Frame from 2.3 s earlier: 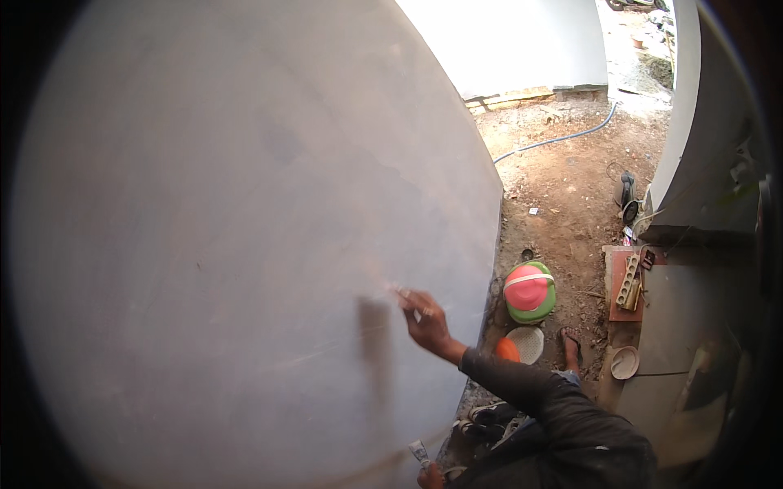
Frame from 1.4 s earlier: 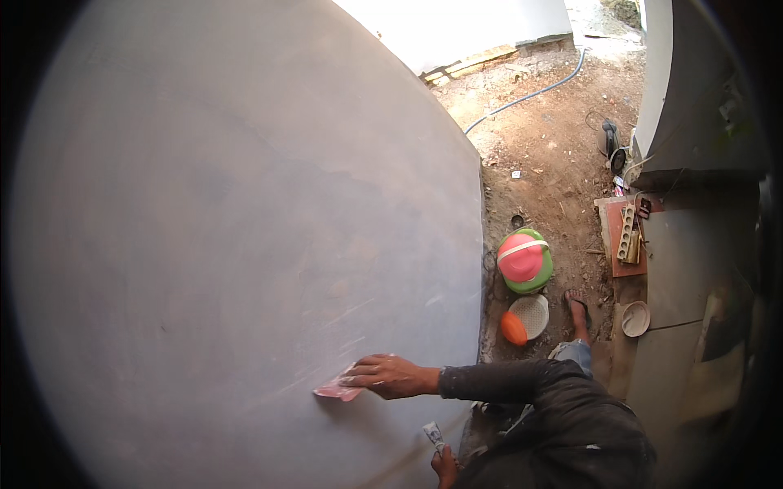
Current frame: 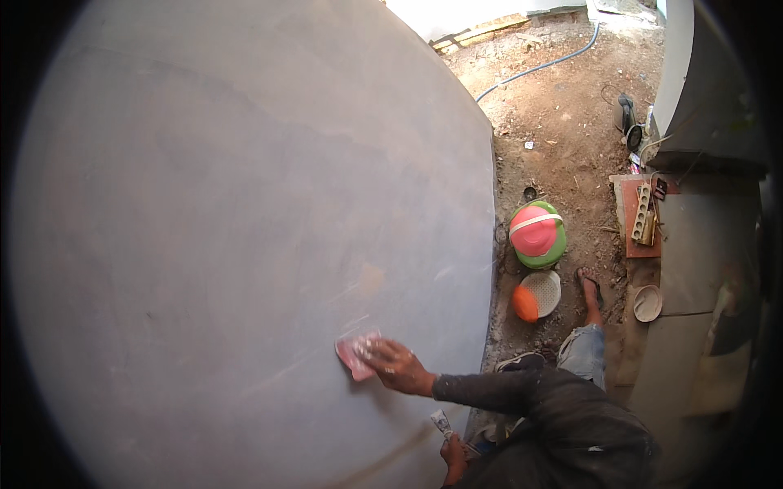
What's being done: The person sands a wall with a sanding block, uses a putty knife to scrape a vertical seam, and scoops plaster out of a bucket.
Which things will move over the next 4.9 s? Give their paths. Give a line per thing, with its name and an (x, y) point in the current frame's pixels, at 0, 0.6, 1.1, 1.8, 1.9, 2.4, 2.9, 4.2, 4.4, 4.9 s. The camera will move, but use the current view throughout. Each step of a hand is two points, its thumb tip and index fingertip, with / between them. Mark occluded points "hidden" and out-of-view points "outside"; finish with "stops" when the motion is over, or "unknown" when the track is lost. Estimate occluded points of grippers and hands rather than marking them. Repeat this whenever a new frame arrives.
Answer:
reddish folded sandpaper: (357, 356) (369, 258) (364, 404) (364, 429) (383, 396) (487, 305) (518, 311) (460, 288) (459, 294) (463, 306)
metal putty knife: (444, 427) (451, 434) (439, 420) (452, 429) (453, 431) (472, 377) (438, 369) (380, 412) (328, 439) (449, 379)
left hand: (456, 431)/(459, 437) (460, 439)/(465, 444) (452, 436)/(457, 440) (465, 439)/(469, 444) (462, 435)/(468, 440) (476, 392)/(487, 393) (454, 381)/(456, 372) (392, 413)/(395, 408) (345, 443)/(350, 437) (459, 380)/(464, 377)
right hand: (386, 358)/(367, 344) (397, 268)/(374, 253) (384, 413)/(365, 403) (390, 423)/(371, 413) (398, 402)/(388, 393) (499, 311)/(489, 309) (530, 315)/(525, 306) (467, 281)/(466, 282) (466, 287)/(466, 287) (468, 301)/(464, 298)

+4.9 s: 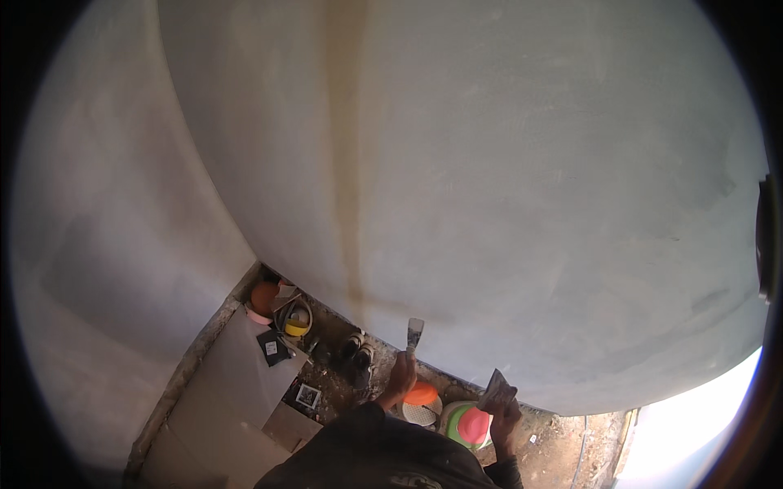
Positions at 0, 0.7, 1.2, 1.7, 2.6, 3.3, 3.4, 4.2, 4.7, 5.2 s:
reddish folded sandpaper: (494, 392) (500, 391) (501, 389) (496, 391) (488, 366) (492, 343) (488, 357) (541, 357) (529, 388) (484, 387)
metal putty knife: (412, 341) (376, 278) (485, 269) (493, 298) (489, 182) outside outside hidden (320, 306) outside
left hand: (409, 352)/(408, 353) (387, 299)/(392, 300) (473, 291)/(465, 282) (483, 314)/(479, 304) (497, 216)/(487, 216) outside outside unknown
right hand: (499, 400)/(499, 394) (504, 399)/(503, 392) (504, 398)/(502, 396) (500, 399)/(500, 397) (490, 375)/(493, 369) (494, 360)/(492, 356) (495, 361)/(493, 357) (540, 366)/(533, 361) (532, 399)/(530, 390) (488, 391)/(490, 381)

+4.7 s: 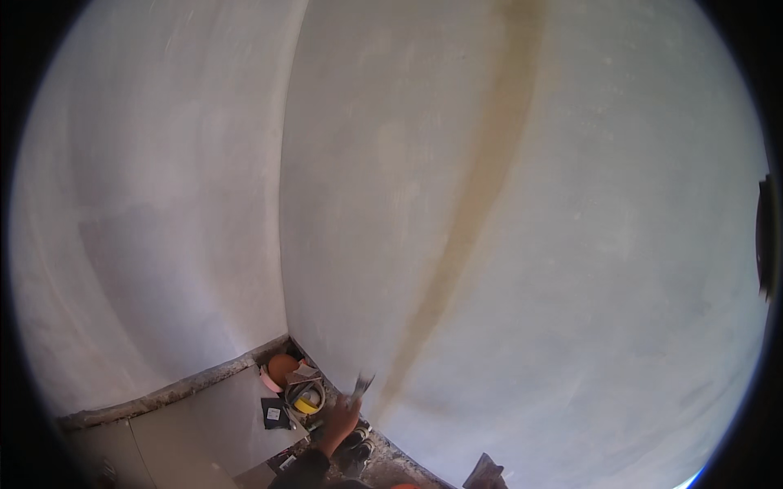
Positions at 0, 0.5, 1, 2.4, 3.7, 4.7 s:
reddish folded sandpaper: (483, 472) (453, 463) (447, 440) (442, 464) outside outside
metal putty knife: (360, 390) (413, 154) (407, 183) (431, 2) outside outside
left hand: (362, 401)/(355, 395) (399, 176)/(393, 167) (394, 190)/(391, 176) (431, 14)/(410, 28) outside outside
right hand: (484, 478)/(484, 474) (455, 465)/(458, 460) (448, 447)/(447, 443) (441, 472)/(443, 468) outside outside

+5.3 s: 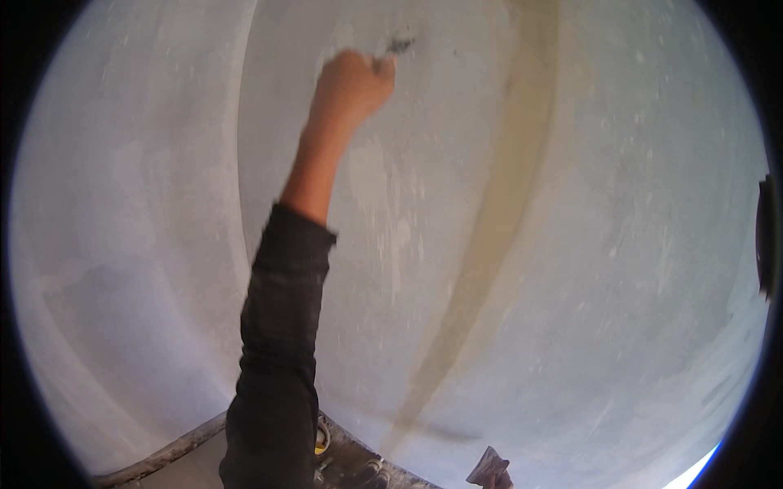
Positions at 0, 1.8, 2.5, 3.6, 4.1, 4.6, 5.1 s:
reddish folded sandpaper: (488, 467) (483, 465) (478, 467) (474, 453) (466, 461) (463, 460) (459, 461)
metal putty knife: (396, 48) (374, 300) (384, 327) (308, 60) (335, 343) (338, 320) (328, 282)
left hand: (389, 72)/(372, 100) (374, 332)/(367, 316) (382, 345)/(380, 337) (308, 74)/(297, 98) (334, 349)/(330, 344) (332, 331)/(329, 324) (321, 296)/(321, 296)
right hand: (488, 474)/(491, 468) (487, 473)/(486, 469) (485, 470)/(486, 464) (477, 463)/(478, 459) (470, 465)/(471, 459) (471, 466)/(472, 459) (464, 463)/(465, 459)

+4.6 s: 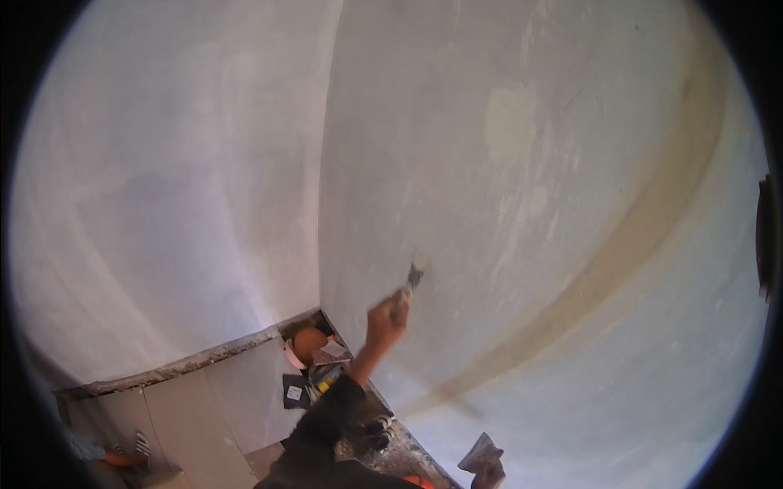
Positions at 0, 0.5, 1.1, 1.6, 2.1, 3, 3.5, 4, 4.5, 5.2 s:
reddish folded sandpaper: (480, 454) (478, 455) (484, 459) (477, 463) (483, 464) (484, 466) (485, 463) (491, 471) (482, 462) (489, 468)
metal putty knife: (412, 280) (416, 236) (388, 288) (400, 318) (426, 341) (431, 282) (467, 298) (436, 364) (383, 342) (370, 247)
left hand: (403, 291)/(402, 281) (404, 251)/(403, 250) (390, 306)/(393, 313) (403, 334)/(404, 339) (422, 348)/(424, 357) (435, 318)/(431, 312) (465, 335)/(459, 321) (435, 368)/(444, 380) (395, 344)/(404, 356) (370, 256)/(374, 267)
right hand: (486, 462)/(487, 455) (483, 459)/(483, 454) (487, 465)/(487, 460) (483, 468)/(481, 464) (489, 471)/(488, 464) (488, 469)/(489, 463) (491, 470)/(489, 467) (497, 472)/(494, 470) (490, 470)/(490, 461) (493, 473)/(497, 465)

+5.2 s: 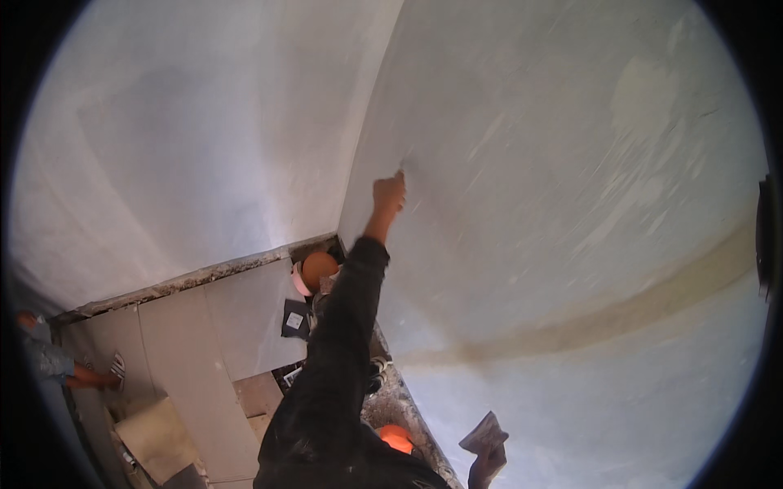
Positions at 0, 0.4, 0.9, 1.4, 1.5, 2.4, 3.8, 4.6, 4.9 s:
reddish folded sandpaper: (483, 434) (477, 423) (475, 417) (480, 406) (483, 410) hidden outside (575, 267) (564, 254)
metal putty knife: (401, 169) (459, 248) (472, 219) outside outside (588, 221) (323, 445) (380, 205) (377, 180)
left hand: (400, 178)/(402, 191) (458, 265)/(454, 254) (464, 231)/(462, 216) outside (568, 4)/(548, 6) (580, 238)/(582, 210) (322, 464)/(320, 464) (366, 213)/(377, 226) (377, 184)/(391, 204)
right hand: (487, 441)/(491, 432) (483, 433)/(484, 425) (480, 424)/(479, 418) (479, 417)/(477, 409) (482, 423)/(479, 415) (488, 418)/(487, 409) outside (593, 274)/(583, 284) (575, 263)/(567, 276)

